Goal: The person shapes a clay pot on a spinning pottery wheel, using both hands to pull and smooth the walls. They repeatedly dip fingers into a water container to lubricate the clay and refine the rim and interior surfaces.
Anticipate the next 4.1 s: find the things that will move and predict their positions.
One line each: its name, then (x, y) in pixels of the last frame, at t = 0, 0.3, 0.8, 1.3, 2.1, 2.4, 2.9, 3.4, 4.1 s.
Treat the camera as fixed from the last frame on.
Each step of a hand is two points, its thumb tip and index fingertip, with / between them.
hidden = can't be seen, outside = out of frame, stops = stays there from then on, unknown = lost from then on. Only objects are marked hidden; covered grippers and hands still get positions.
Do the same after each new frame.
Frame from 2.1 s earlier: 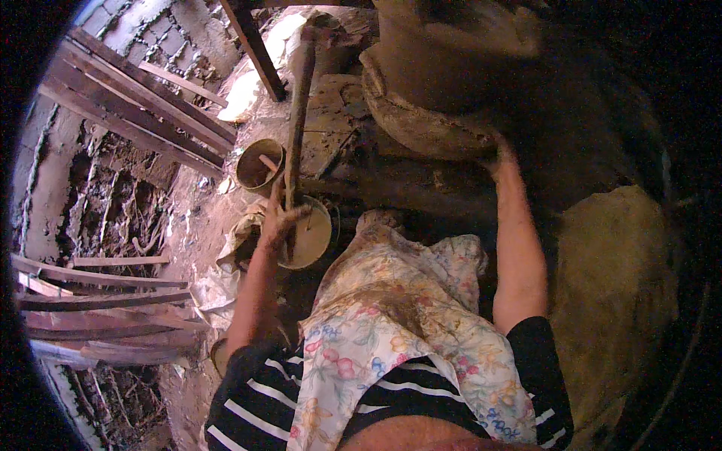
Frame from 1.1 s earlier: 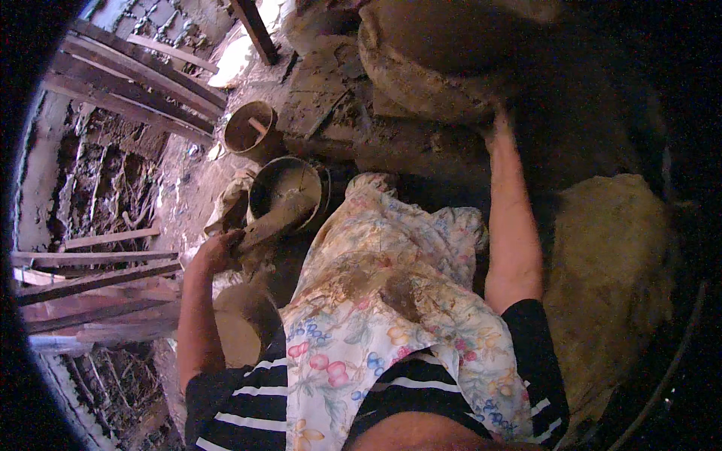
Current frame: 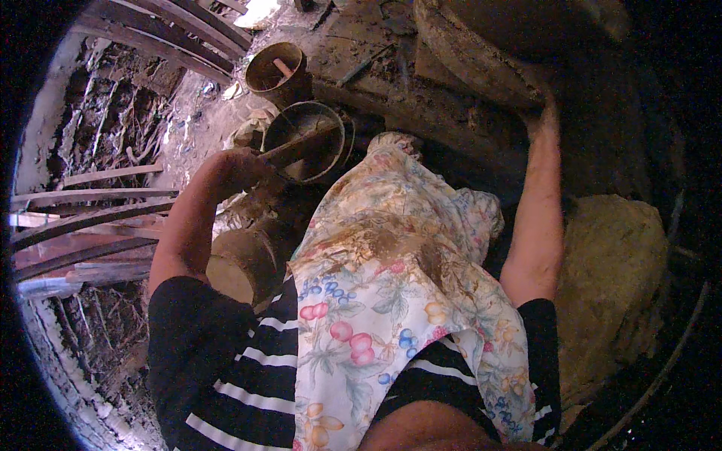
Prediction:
flat wooden paddle: (282, 154) (245, 151) (246, 170) (254, 167) (287, 159) (267, 178) outside outside outside
clay pot with rim lugs and side opening: (525, 20) (525, 20) (525, 20) (525, 20) (525, 20) (525, 20) outside stops
sack-covered pottery turntable: (479, 74) (479, 74) (479, 74) (479, 74) (479, 74) (479, 74) (497, 52) (496, 42) (496, 42)
left hand: (266, 176)/(263, 172) (260, 151)/(261, 143) (295, 161)/(297, 152) (331, 152)/(330, 141) (264, 191)/(269, 156) (268, 206)/(254, 168) (384, 10)/outside outside outside
right hand: (541, 79)/(535, 77) (537, 88)/(537, 89) (523, 90)/(529, 97) (523, 92)/(526, 95) (533, 81)/(528, 77) (516, 99)/(533, 95) unknown

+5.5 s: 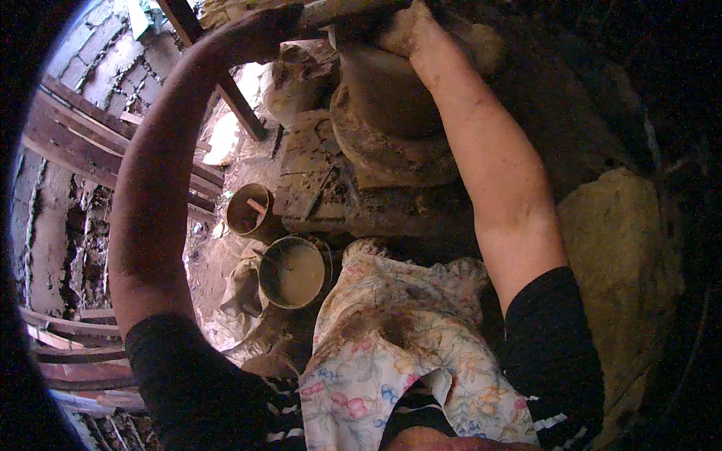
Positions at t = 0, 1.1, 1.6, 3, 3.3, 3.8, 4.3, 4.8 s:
flat wooden paddle: (296, 18) outside hidden (317, 120) (366, 113) (349, 95) (338, 105) (303, 18)
clay pot with rim lugs and side opening: (408, 70) (409, 69) (407, 70) (434, 69) (436, 70) (436, 67) (435, 70) (427, 71)
sack-covered pottery turntable: (397, 158) (400, 158) (404, 159) (418, 160) (413, 164) stops
left hand: (286, 44)/(303, 21) (263, 1)/outside outside (334, 106)/(322, 98) (390, 113)/(351, 83) (377, 92)/(340, 61) (367, 116)/(334, 77) (290, 53)/(302, 18)
right hand: outside (469, 28)/(469, 26) (465, 33)/(472, 29) (390, 14)/(383, 12) (378, 12)/(373, 14) (379, 2)/(372, 11) (382, 7)/(376, 12) outside

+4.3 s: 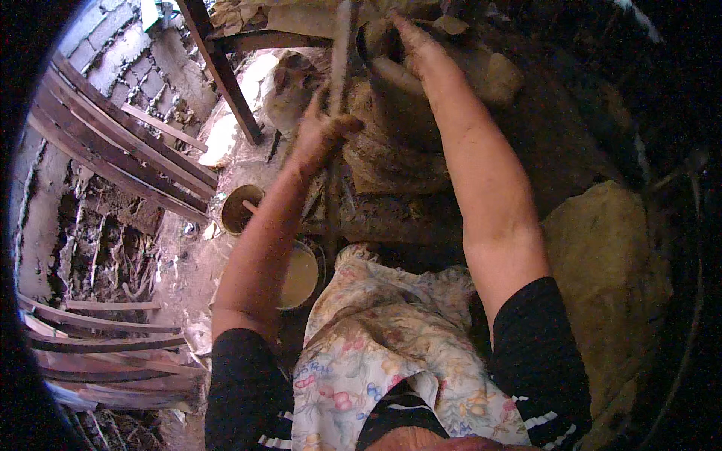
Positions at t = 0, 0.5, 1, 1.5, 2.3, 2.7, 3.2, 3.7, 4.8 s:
flat wooden paddle: (336, 110) (310, 25) (313, 24) (320, 25) hidden hidden (203, 148) (243, 295) (273, 207)
sack-covered pottery turntable: (402, 169) (402, 169) (402, 169) (402, 169) (402, 169) (402, 169) (402, 169) (416, 171) (416, 173)
left hand: (363, 122)/(335, 84) (295, 57)/(309, 25) (290, 52)/(317, 17) (286, 51)/(310, 30) (274, 23)/(311, 12) (276, 29)/(313, 14) (190, 176)/(200, 144) (265, 292)/(261, 282) (281, 223)/(280, 194)
right hand: (384, 19)/(378, 25) (388, 5)/(373, 11) (387, 1)/(368, 7) outside/(375, 6) (405, 2)/(379, 7) (406, 1)/(379, 6) (494, 37)/(512, 18) (487, 54)/(481, 54) (405, 35)/(382, 38)

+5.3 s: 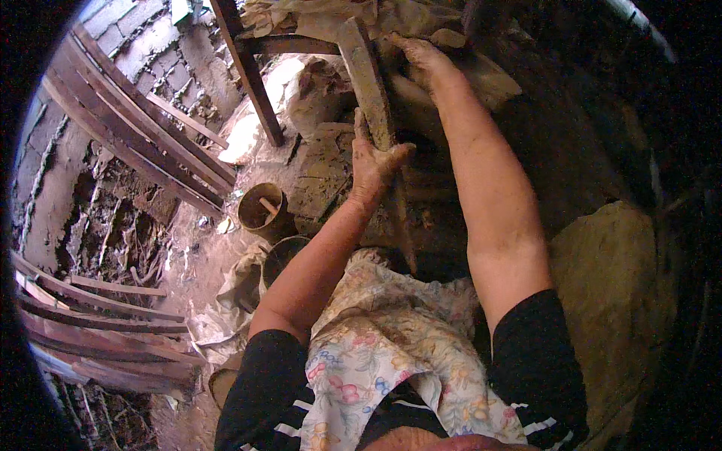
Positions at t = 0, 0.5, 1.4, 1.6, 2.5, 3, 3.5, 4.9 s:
flat wooden paddle: (386, 141) (394, 134) (317, 109) (301, 62) (326, 49) hidden hidden (283, 207)
left hand: (404, 137)/(357, 102) (407, 132)/(358, 96) (333, 126)/(318, 82) (291, 85)/(303, 42) (302, 70)/(332, 34) (294, 15)/outside (297, 15)/(336, 3) (292, 219)/(276, 201)
right hand: (384, 38)/(379, 44) (385, 36)/(386, 41) (407, 22)/(383, 31) (402, 17)/(376, 27) (395, 14)/(378, 23) (392, 12)/(381, 19) (390, 14)/(384, 18) (469, 173)/(487, 168)

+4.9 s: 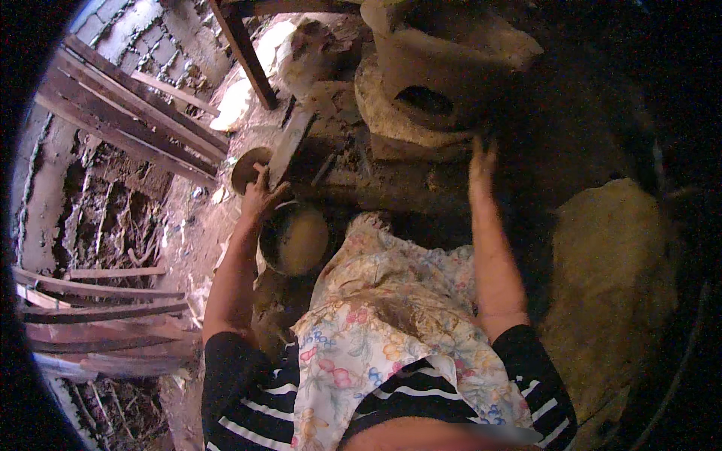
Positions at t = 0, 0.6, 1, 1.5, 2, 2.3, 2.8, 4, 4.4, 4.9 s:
flat wooden paddle: (276, 171) (308, 140) (302, 145) stops
clay pot with rim lugs and side opening: (449, 61) (448, 48) (454, 51) (466, 48) (468, 52) (468, 51) (461, 53) (462, 51) (458, 51) (452, 48)
sack-covered pottery turntable: (420, 135) (423, 132) (438, 138) (438, 137) (434, 136) (432, 136) stops
left hand: (286, 184)/(268, 165) (319, 139)/(315, 123) (406, 78)/(387, 22) (429, 66)/(426, 12) (422, 53)/(424, 9) (418, 49)/(428, 12) (389, 44)/(408, 5) (366, 66)/(360, 46) (390, 54)/(389, 47) (330, 112)/(330, 102)
right hand: (478, 132)/(496, 129) (486, 132)/(488, 128) (482, 132)/(471, 131) (479, 131)/(472, 126) (471, 135)/(468, 127) (476, 133)/(471, 126) (486, 132)/(472, 131) (488, 127)/(472, 130) (477, 130)/(465, 132) (484, 124)/(472, 127)

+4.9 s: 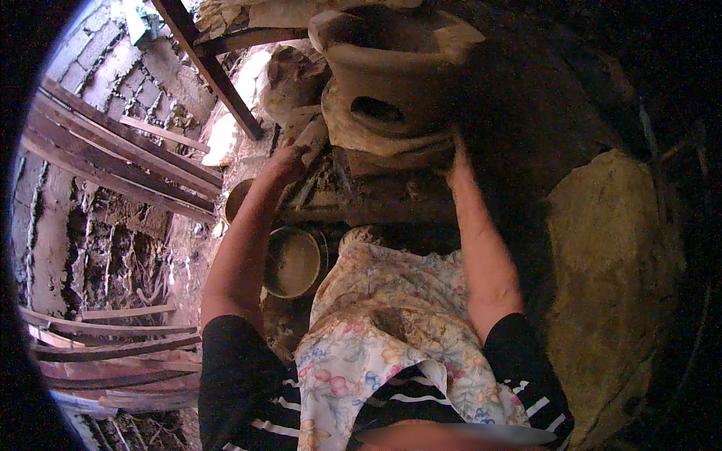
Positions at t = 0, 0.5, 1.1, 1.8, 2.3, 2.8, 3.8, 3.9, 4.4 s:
left hand: (306, 140)/(305, 131) (327, 36)/(327, 15) (357, 63)/(347, 45) (319, 67)/(336, 26) (336, 88)/(357, 38) (346, 87)/(363, 32) (345, 86)/(359, 35) (367, 102)/(367, 43) (323, 86)/(328, 85)
right hand: (454, 128)/(445, 132) (434, 140)/(441, 144) (447, 138)/(445, 138) (464, 129)/(451, 132) (466, 128)/(453, 133) (466, 124)/(454, 130) (465, 126)/(453, 131) stops

